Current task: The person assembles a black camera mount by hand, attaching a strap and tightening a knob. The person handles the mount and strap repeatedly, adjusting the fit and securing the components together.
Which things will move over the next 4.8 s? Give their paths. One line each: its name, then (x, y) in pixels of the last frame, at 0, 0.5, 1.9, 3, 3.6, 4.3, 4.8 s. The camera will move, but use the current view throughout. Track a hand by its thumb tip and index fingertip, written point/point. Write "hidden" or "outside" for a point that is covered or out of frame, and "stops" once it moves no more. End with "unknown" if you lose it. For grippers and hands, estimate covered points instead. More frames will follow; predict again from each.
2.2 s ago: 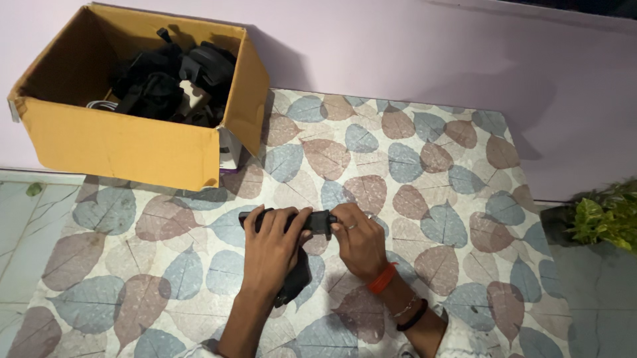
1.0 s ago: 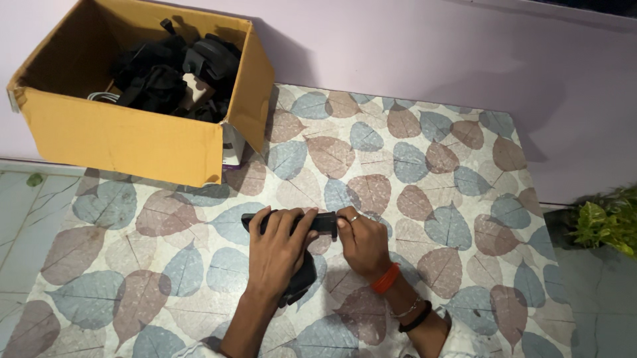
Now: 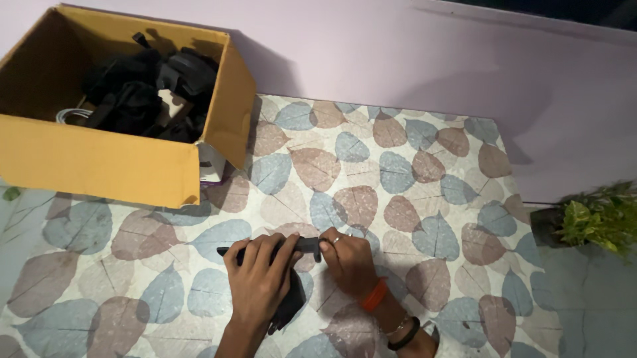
black camera mount with strap: (289, 261) (290, 274) (303, 261) (312, 280) (309, 279) (297, 265) (299, 265)
left hand: (298, 255)/(293, 234) (275, 254)/(272, 234) (258, 236)/(253, 220) (291, 266)/(285, 252) (300, 266)/(295, 247) (255, 223)/(247, 207) (259, 226)/(255, 210)
right hand: (325, 241)/(325, 246) (327, 243)/(323, 235) (307, 255)/(311, 214) (309, 252)/(306, 233) (316, 245)/(307, 229) (309, 260)/(304, 228) (321, 243)/(319, 220)

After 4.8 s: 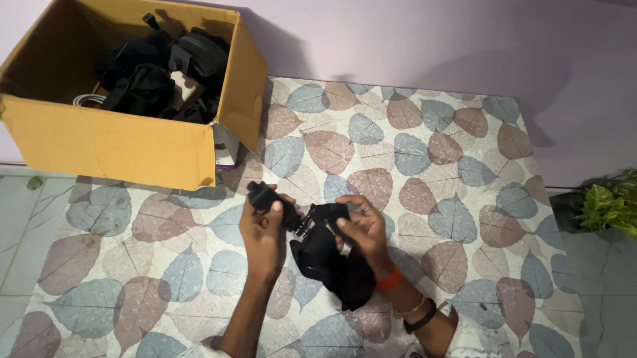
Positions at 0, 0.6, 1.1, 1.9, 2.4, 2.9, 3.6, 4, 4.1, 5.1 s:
black camera mount with strap: (317, 242) (320, 250) (322, 249) (327, 244) (330, 238) (337, 232) (330, 217) (331, 206) (328, 203) (324, 219)
left hand: (278, 204)/(274, 188) (305, 214)/(302, 199) (307, 211)/(303, 198) (313, 225)/(315, 204) (310, 223)/(292, 201) (320, 228)/(310, 210) (315, 224)/(300, 205) (300, 210)/(305, 219) (292, 208)/(306, 219) (306, 223)/(311, 252)
right hand: (338, 222)/(336, 200) (334, 243)/(319, 195) (334, 240)/(329, 220) (331, 232)/(345, 200) (335, 227)/(364, 184) (335, 223)/(369, 180) (314, 244)/(322, 210) (324, 238)/(340, 206) (326, 240)/(340, 208) (336, 236)/(339, 216)

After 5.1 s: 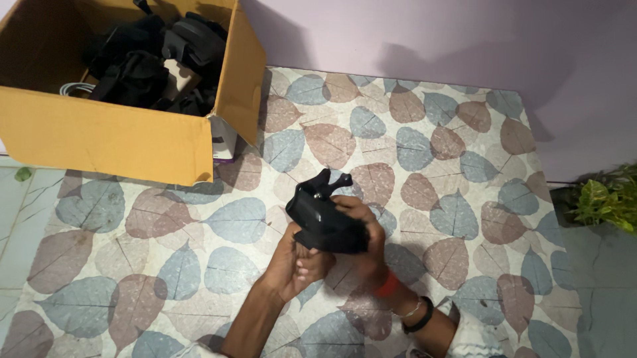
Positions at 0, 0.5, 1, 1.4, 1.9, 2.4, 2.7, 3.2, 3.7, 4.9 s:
black camera mount with strap: (323, 217) (325, 210) (331, 197) (329, 203) (316, 207) (319, 206) (327, 209) (337, 209) (329, 215) (324, 223)
left hand: (304, 221)/(310, 251) (310, 216)/(321, 253) (328, 228)/(319, 209) (310, 216)/(311, 208) (278, 202)/(307, 196) (322, 225)/(316, 201) (328, 226)/(298, 202) (325, 225)/(311, 206) (311, 217)/(304, 211) (310, 217)/(314, 216)
right hand: (336, 235)/(339, 215) (338, 231)/(335, 208) (332, 224)/(343, 206) (332, 219)/(341, 196) (323, 230)/(324, 196) (325, 225)/(328, 208) (342, 214)/(343, 209) (363, 200)/(365, 197) (348, 218)/(346, 219) (332, 243)/(331, 239)

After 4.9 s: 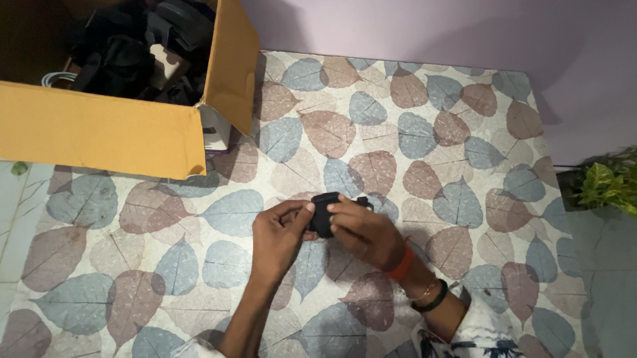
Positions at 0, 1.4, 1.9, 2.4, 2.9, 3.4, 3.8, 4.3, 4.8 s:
black camera mount with strap: (325, 213) (333, 210) (335, 204) (330, 202) (329, 205) (324, 210) (293, 205) (303, 211) (302, 209)
left hand: (310, 207)/(314, 205) (333, 228)/(314, 197) (330, 221)/(315, 187) (341, 224)/(304, 177) (333, 219)/(308, 174) (340, 230)/(309, 184) (278, 199)/(290, 185) (296, 214)/(298, 189) (295, 206)/(298, 187)
right hand: (334, 233)/(332, 229) (343, 236)/(344, 232) (340, 228)/(348, 186) (334, 224)/(347, 206) (337, 227)/(338, 222) (332, 227)/(343, 229) (337, 223)/(332, 211) (330, 239)/(336, 233) (324, 239)/(331, 233)

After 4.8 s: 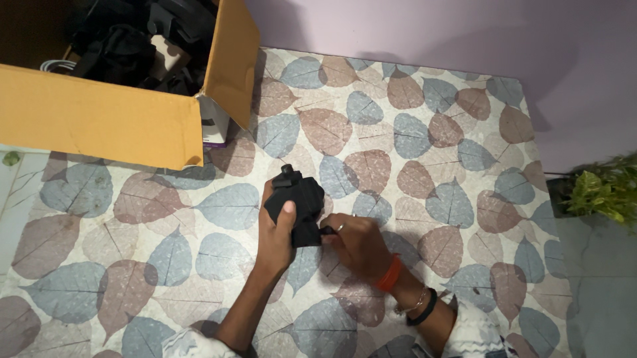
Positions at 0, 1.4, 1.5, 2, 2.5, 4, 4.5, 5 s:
black camera mount with strap: (298, 205) (319, 219) (323, 225) (302, 206) (304, 208) (302, 213) stops
left hand: (292, 201)/(294, 183) (337, 238)/(306, 186) (341, 244)/(310, 194) (315, 203)/(289, 182) (317, 207)/(293, 181) (289, 182)/(314, 208) (286, 182)/(312, 209) (287, 183)/(308, 202)

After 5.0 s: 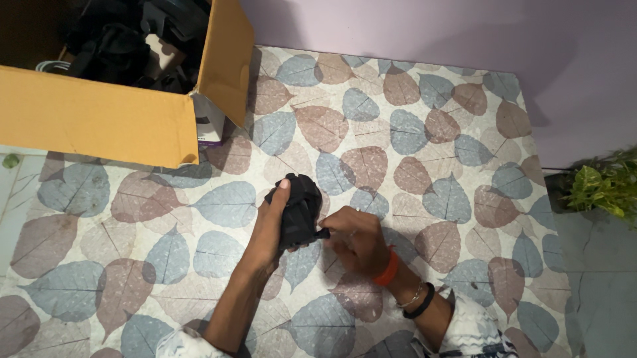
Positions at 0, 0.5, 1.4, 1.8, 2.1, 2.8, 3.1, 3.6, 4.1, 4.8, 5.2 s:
black camera mount with strap: (298, 210) (298, 211) (309, 200) stops
left hand: (282, 181)/(304, 199) (284, 183)/(303, 195) (313, 220)/(322, 184) (311, 220)/(324, 186) (311, 221)/(326, 187) (313, 221)/(323, 184) (310, 219)/(319, 182) stops
right hand: (325, 240)/(326, 225) (324, 237)/(322, 231) (344, 203)/(345, 191) (343, 201)/(345, 190) (343, 199)/(343, 194) (347, 197)/(345, 195) (343, 204)/(347, 188) (343, 193)/(341, 192) (342, 198)/(342, 188) stops

